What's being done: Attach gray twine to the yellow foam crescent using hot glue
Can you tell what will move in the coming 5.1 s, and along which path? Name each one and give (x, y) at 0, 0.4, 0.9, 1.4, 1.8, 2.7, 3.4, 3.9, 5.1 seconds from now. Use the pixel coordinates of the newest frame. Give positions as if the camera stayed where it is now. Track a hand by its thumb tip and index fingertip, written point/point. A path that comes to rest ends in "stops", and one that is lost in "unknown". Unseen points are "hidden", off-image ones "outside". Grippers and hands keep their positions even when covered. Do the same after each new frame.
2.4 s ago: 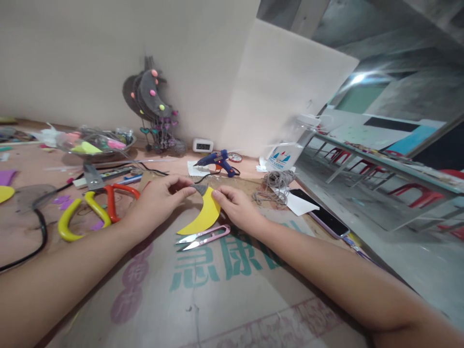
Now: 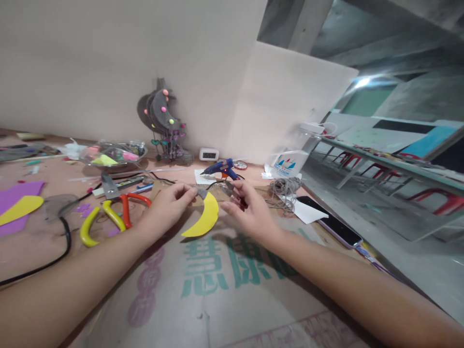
pink-handled thread snips: (233, 195) (229, 202) (228, 205) (228, 205) (226, 208) (225, 207) (227, 206) (228, 206) (230, 203)
left hand: (198, 189)/(194, 199) (198, 190)/(195, 200) (202, 195)/(203, 193) (201, 195)/(199, 199) (201, 194)/(199, 200) (200, 192)/(200, 195) (199, 192)/(197, 201) (200, 193)/(199, 193) (199, 190)/(194, 203)
right hand: (222, 203)/(226, 189) (218, 200)/(215, 203) (219, 203)/(221, 211) (219, 204)/(219, 211) (218, 209)/(215, 211) (218, 209)/(216, 212) (218, 206)/(218, 212) (218, 205)/(219, 212) (219, 202)/(220, 206)

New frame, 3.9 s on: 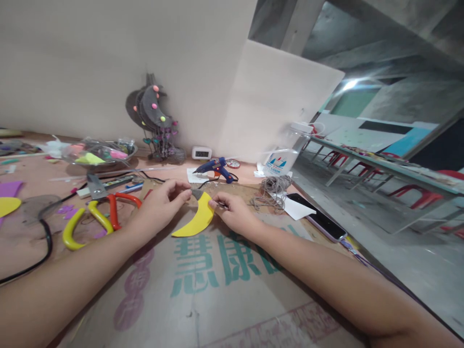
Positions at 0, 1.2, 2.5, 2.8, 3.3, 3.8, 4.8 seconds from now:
pink-handled thread snips: (220, 204) (222, 201) (209, 203) (209, 204) (222, 195) stops
left hand: (191, 191)/(190, 192) (190, 189)/(185, 202) (189, 193)/(186, 204) (189, 193)/(186, 203) (187, 189)/(186, 200) (200, 200)/(194, 206) (195, 201)/(194, 204)
right hand: (209, 203)/(211, 210) (211, 200)/(212, 205) (213, 207)/(206, 200) (213, 207)/(206, 202) (212, 197)/(216, 205) (210, 201)/(212, 209) (211, 200)/(215, 209)

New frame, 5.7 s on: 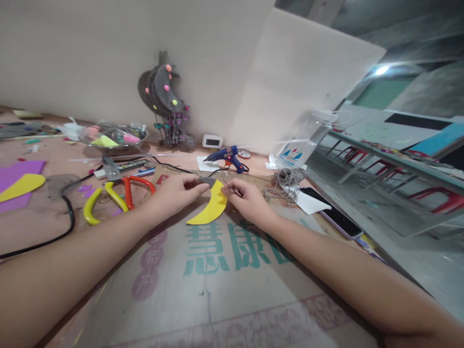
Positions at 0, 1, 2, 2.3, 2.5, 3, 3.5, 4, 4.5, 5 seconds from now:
pink-handled thread snips: (232, 189) (234, 186) (231, 188) (231, 189) (233, 186) (236, 182) (236, 181) (234, 175) (216, 193) (219, 194)
left hand: (209, 185)/(205, 193) (208, 189)/(211, 189) (209, 186)/(207, 192) (207, 188)/(208, 191) (202, 188)/(202, 193) (196, 169)/(194, 176) (199, 174)/(200, 166) (205, 179)/(199, 190) (204, 181)/(199, 190) (205, 183)/(200, 193)
right hand: (222, 188)/(224, 196) (225, 186)/(229, 195) (223, 189)/(224, 197) (222, 188)/(224, 197) (224, 187)/(228, 197) (227, 184)/(227, 191) (227, 184)/(229, 193) (235, 180)/(227, 178) (221, 190)/(220, 193) (222, 190)/(227, 196)

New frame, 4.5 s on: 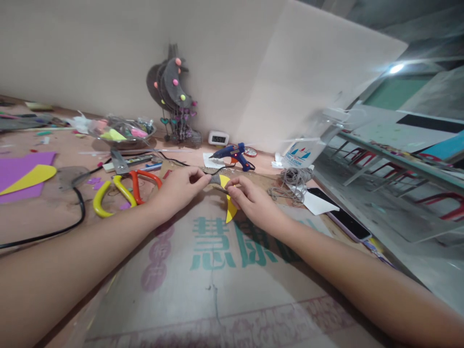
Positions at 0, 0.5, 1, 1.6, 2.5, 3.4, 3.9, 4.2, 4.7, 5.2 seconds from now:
yellow foam crescent with twine-wrapped tip: (231, 201) (232, 201) (234, 203) (234, 203) (236, 212) (237, 214) (238, 217) (240, 215) (240, 214) (239, 219)
pink-handled thread snips: (223, 189) (226, 191) (225, 190) (227, 193) (225, 196) (224, 197) (222, 204) (226, 198) (225, 198) (223, 204)
left hand: (212, 177)/(206, 186) (213, 179)/(208, 189) (215, 181)/(209, 190) (215, 181)/(208, 191) (218, 186)/(210, 196) (217, 189)/(209, 198) stops
right hand: (229, 186)/(228, 190) (230, 187)/(235, 193) (229, 188)/(235, 194) (229, 190)/(233, 195) (226, 194)/(230, 199) (224, 196)/(229, 199) (223, 201)/(229, 202) (227, 197)/(233, 199) (227, 197)/(231, 199) (225, 203)/(229, 203)

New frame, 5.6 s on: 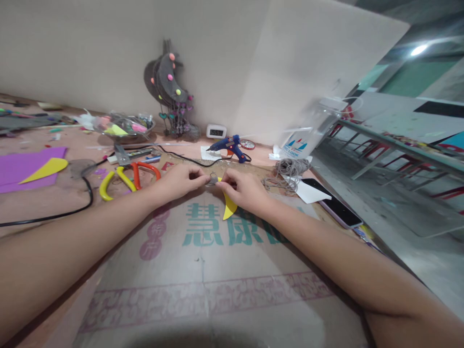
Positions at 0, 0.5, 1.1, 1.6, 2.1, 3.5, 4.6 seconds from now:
yellow foam crescent with twine-wrapped tip: (230, 201) (230, 202) (230, 190) (219, 190) (218, 192) (218, 198) (201, 204)
pink-handled thread snips: (217, 185) (216, 188) (234, 167) (229, 174) (229, 177) (231, 176) (228, 173)
left hand: (209, 178)/(203, 187) (210, 178)/(203, 188) (208, 170)/(203, 179) (208, 169)/(205, 176) (209, 171)/(208, 177) (208, 173)/(205, 181) (211, 171)/(201, 185)
right hand: (219, 184)/(224, 186) (217, 187)/(222, 187) (226, 168)/(227, 166) (220, 175)/(223, 183) (220, 177)/(220, 184) (222, 178)/(225, 186) (227, 176)/(223, 172)

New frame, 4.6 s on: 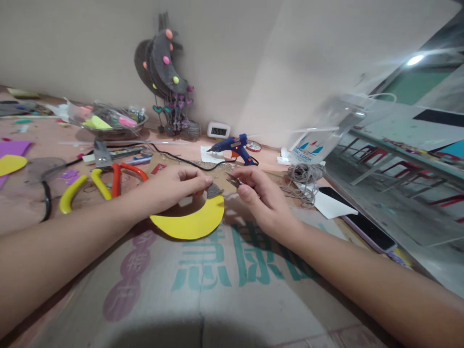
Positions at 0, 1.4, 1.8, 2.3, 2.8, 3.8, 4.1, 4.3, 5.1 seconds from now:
yellow foam crescent with twine-wrapped tip: (200, 223) (200, 234) (202, 230) (199, 232) stops
pink-handled thread snips: (237, 182) (232, 191) (231, 195) (230, 197) stops
left hand: (214, 178)/(200, 196) (219, 190)/(203, 204) (217, 188)/(207, 201) (216, 189)/(206, 203) (216, 191)/(208, 203) stops
right hand: (236, 187)/(230, 179) (234, 198)/(222, 179) (237, 196)/(223, 183) (237, 196)/(221, 187) (236, 197)/(220, 190) stops

